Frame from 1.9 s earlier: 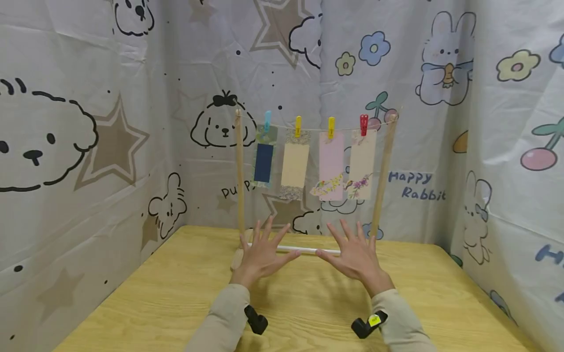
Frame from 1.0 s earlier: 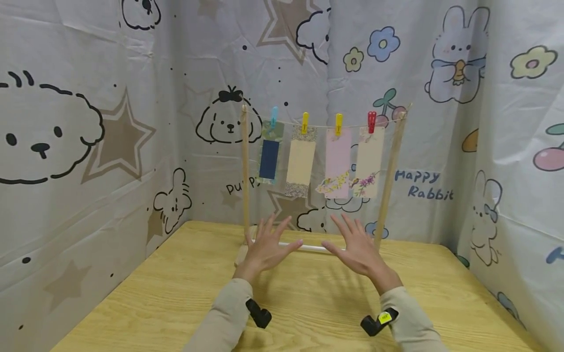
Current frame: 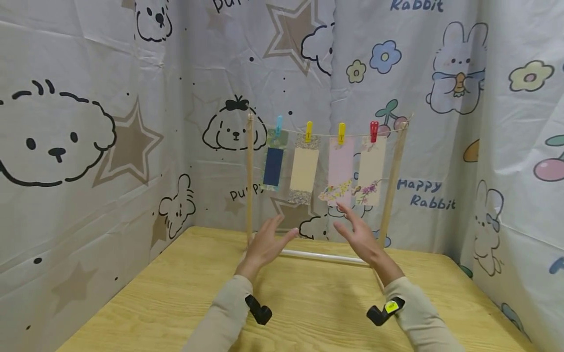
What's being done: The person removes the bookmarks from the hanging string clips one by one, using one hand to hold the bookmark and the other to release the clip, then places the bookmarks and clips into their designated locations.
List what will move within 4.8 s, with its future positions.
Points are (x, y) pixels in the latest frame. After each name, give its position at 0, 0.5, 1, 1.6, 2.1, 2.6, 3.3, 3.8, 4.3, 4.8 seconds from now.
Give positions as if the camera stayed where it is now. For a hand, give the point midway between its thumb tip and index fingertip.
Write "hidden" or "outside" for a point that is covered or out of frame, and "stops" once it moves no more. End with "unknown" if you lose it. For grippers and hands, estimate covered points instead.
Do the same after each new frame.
left hand: (289, 220) (285, 215) (283, 211) (281, 207) (274, 199) (268, 195) (268, 192) (266, 186) stops
right hand: (334, 210) (335, 203) (331, 195) (332, 188) (331, 184) (328, 181) (330, 173) (328, 169) (325, 165) (324, 165)

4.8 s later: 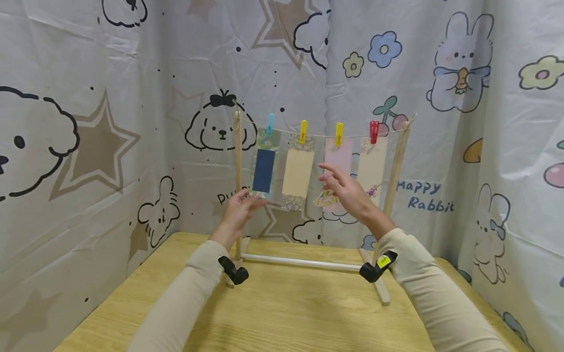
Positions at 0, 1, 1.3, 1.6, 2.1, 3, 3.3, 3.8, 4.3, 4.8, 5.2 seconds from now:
right hand: (319, 169) (316, 160) (311, 152) (300, 144) (287, 131) (282, 121) (279, 121) (277, 119) (272, 119) stops

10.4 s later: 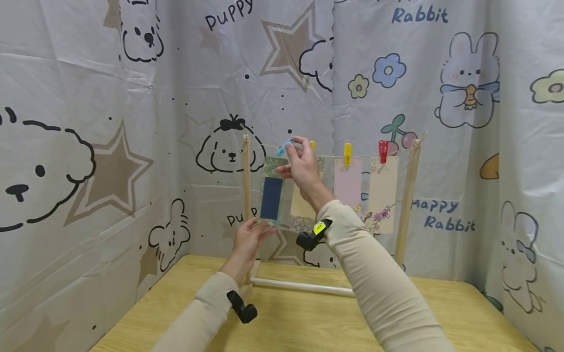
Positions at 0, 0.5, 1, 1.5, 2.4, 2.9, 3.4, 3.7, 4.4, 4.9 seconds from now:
navy and green bookmark: (271, 193) (270, 194) (269, 198) (266, 199) (263, 204) (261, 209) (261, 215) (262, 217) (260, 223) (259, 228)
light blue clothespin: (284, 149) (285, 153) (284, 158) (284, 162) (286, 170) (289, 173) (291, 178) (292, 182) (296, 193) (297, 201)
left hand: (264, 217) (261, 220) (260, 222) (259, 223) (256, 229) (256, 234) (256, 240) (257, 243) (254, 249) (254, 254)
right hand: (288, 142) (290, 147) (289, 150) (289, 154) (292, 162) (294, 166) (296, 171) (296, 174) (299, 183) (300, 191)

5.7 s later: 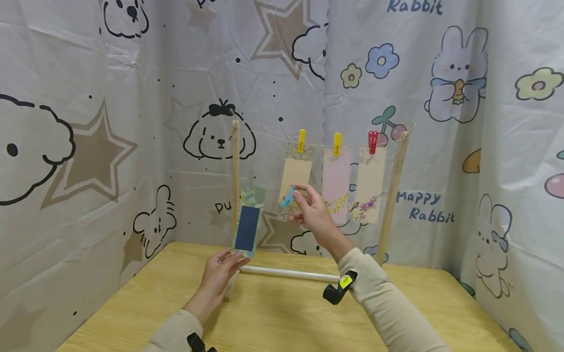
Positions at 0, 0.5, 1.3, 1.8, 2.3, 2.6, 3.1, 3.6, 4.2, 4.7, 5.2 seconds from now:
navy and green bookmark: (248, 223) (250, 227) (251, 229) (249, 230) (249, 237) (251, 243) (253, 250) (256, 257) (256, 266) (254, 271) (253, 285)
light blue clothespin: (288, 198) (291, 204) (310, 225) (319, 236) (325, 243) (326, 246) (327, 250) (332, 263) (334, 270) stops
left hand: (239, 249) (240, 253) (245, 255) (242, 256) (245, 262) (246, 267) (244, 275) (243, 281) (242, 288) (240, 293) (239, 304)
right hand: (292, 189) (295, 194) (312, 215) (322, 226) (328, 232) (328, 235) (328, 241) (333, 251) (333, 258) stops

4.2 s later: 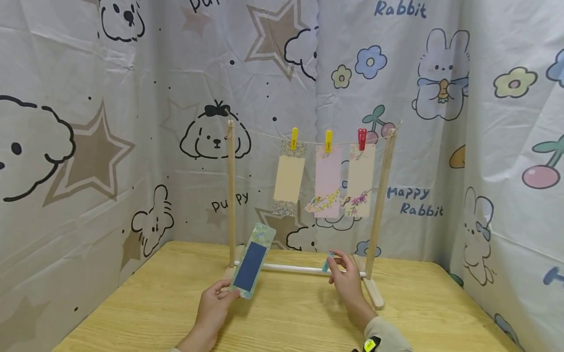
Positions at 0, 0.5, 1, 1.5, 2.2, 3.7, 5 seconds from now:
navy and green bookmark: (253, 261) (250, 265) (250, 279) (249, 292) (252, 296) (246, 298) (246, 299)
light blue clothespin: (328, 263) (330, 265) (331, 266) (330, 266) (330, 267) (334, 281) (332, 282)
left hand: (239, 282) (238, 287) (237, 297) (237, 304) (239, 306) (241, 310) (242, 312)
right hand: (327, 252) (329, 255) (330, 255) (329, 256) (329, 257) (329, 267) (325, 278)

